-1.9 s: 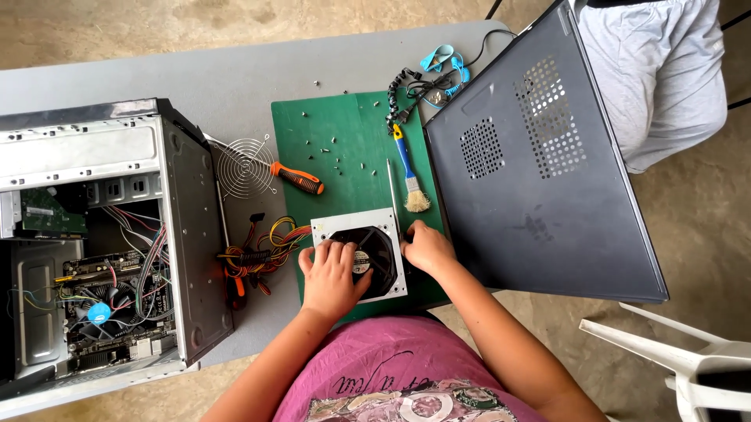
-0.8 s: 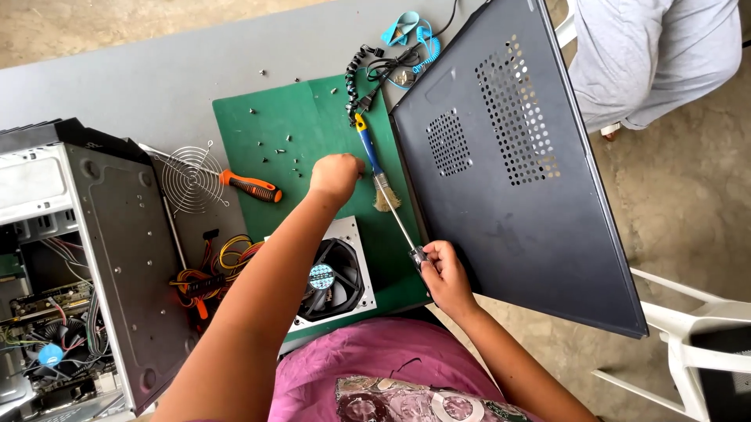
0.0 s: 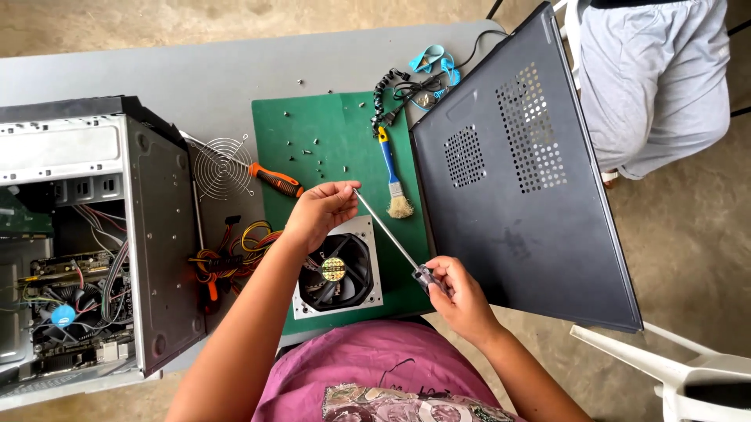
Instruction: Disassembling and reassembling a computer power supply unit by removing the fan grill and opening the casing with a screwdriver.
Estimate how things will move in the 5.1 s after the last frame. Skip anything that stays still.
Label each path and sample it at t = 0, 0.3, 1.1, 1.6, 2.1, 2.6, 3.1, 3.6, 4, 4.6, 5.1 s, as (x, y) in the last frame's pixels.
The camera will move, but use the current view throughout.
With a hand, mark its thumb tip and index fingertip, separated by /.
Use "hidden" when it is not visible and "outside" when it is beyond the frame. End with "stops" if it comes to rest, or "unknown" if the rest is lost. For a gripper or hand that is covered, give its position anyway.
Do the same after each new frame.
clear-handled screwdriver: (407, 257) (407, 263) (413, 266) (408, 276) (403, 280) (407, 290) (414, 281) (427, 278) (429, 280) (423, 285) (457, 283)
round wire fan grill: (222, 169) (222, 169) (222, 169) (222, 169) (222, 169) (229, 165) (238, 132) (333, 267) (335, 270) stops
small silver screw: (354, 189) (351, 195) (350, 201) (349, 205) (350, 199) (356, 211) (369, 199) (388, 198) (392, 201) (371, 206) (378, 238)
left hand: (351, 187)/(358, 186) (349, 192)/(356, 192) (347, 195)/(356, 198) (346, 199)/(353, 194) (299, 180)/(302, 167) (265, 187)/(220, 152) (215, 156)/(224, 141) (309, 249)/(312, 238) (320, 258)/(316, 245) (341, 272)/(329, 238) (356, 292)/(347, 246)
right hand: (433, 287)/(431, 267) (433, 293)/(431, 273) (439, 297)/(436, 275) (431, 303)/(428, 283) (414, 317)/(416, 290) (418, 327)/(422, 300) (422, 317)/(426, 292) (431, 314)/(439, 287) (432, 315)/(439, 288) (436, 334)/(441, 291) (498, 319)/(506, 301)

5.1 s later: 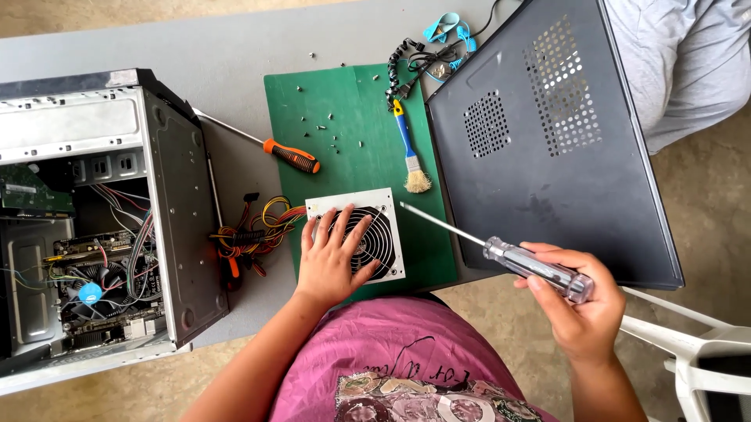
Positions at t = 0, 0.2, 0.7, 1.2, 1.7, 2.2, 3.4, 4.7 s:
clear-handled screwdriver: (487, 245) (478, 243) (460, 231) (453, 223) (456, 223) (467, 235) (479, 238) (450, 216)
small silver screw: (402, 204) (393, 207) (377, 204) (370, 203) (367, 202) (361, 220) (368, 228) (368, 204)
left hand: (379, 262)/(368, 217) (377, 260)/(368, 215) (376, 259)/(368, 216) (375, 260)/(367, 216) (374, 260)/(365, 215) (361, 224)/(361, 214) (373, 233)/(366, 215) (384, 259)/(380, 227)
right hand: (531, 279)/(538, 261) (520, 270)/(527, 255) (502, 252)/(510, 238) (494, 240)/(502, 226) (503, 237)/(512, 224) (531, 247)/(532, 231) (544, 247)/(544, 231) (494, 218)/(505, 211)

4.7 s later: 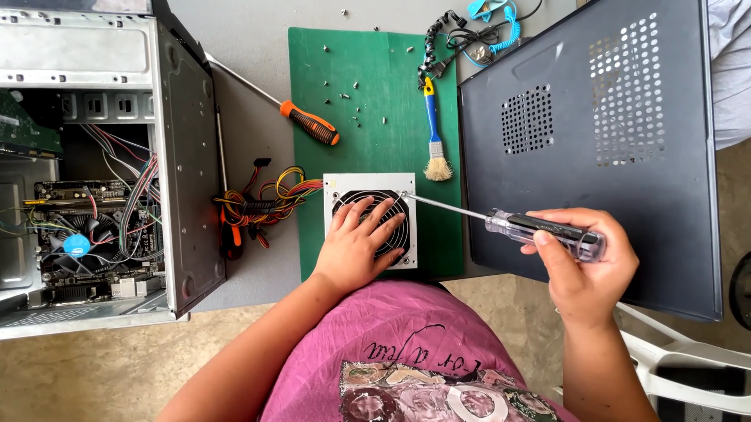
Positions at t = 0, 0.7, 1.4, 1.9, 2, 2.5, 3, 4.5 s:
clear-handled screwdriver: (493, 219) (454, 207) (440, 187) (443, 179) (444, 183) (441, 175) (431, 181) (463, 174)
orange and black screwdriver: (286, 108) (286, 108) (286, 108) (286, 108) (286, 108) (286, 108) (284, 106) (351, 192)
small silver screw: (404, 193) (404, 197) (405, 207) (418, 209) (419, 212) (399, 213) (389, 208) (412, 187)
left hand: (402, 249)/(402, 216) (401, 249)/(402, 216) (401, 247)/(402, 217) (403, 246)/(404, 216) (402, 246)/(404, 216) (398, 244)/(400, 217) (322, 127)/(335, 109) (364, 189)/(326, 190)
right hand: (542, 229)/(554, 222) (468, 214)/(476, 201) (453, 180)/(463, 171) (455, 185)/(440, 151) (447, 169)/(457, 154) (474, 175)/(459, 128) (444, 173)/(451, 143) (474, 167)/(494, 148)

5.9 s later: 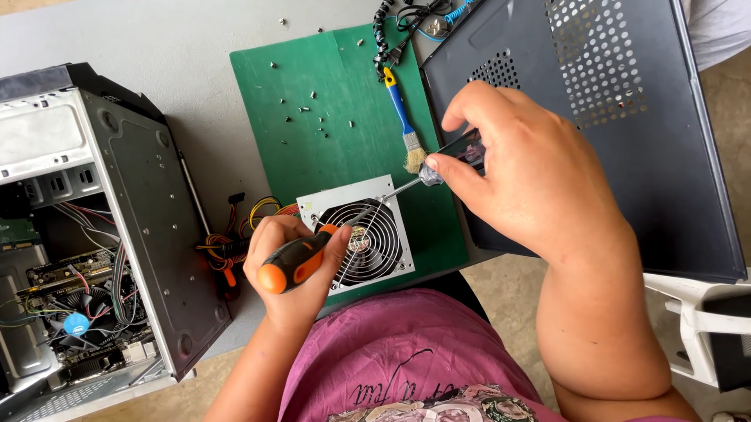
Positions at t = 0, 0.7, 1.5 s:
clear-handled screwdriver: (431, 175) (421, 196) (408, 199)
orange and black screwdriver: (330, 233) (298, 239) (283, 249)
small silver screw: (383, 198) (370, 202) (359, 207)
left hand: (345, 228)/(305, 251) (307, 226)/(283, 246) (292, 230)/(271, 253)
right hand: (441, 167)/(457, 136) (443, 195)/(459, 177) (436, 217)/(438, 179)

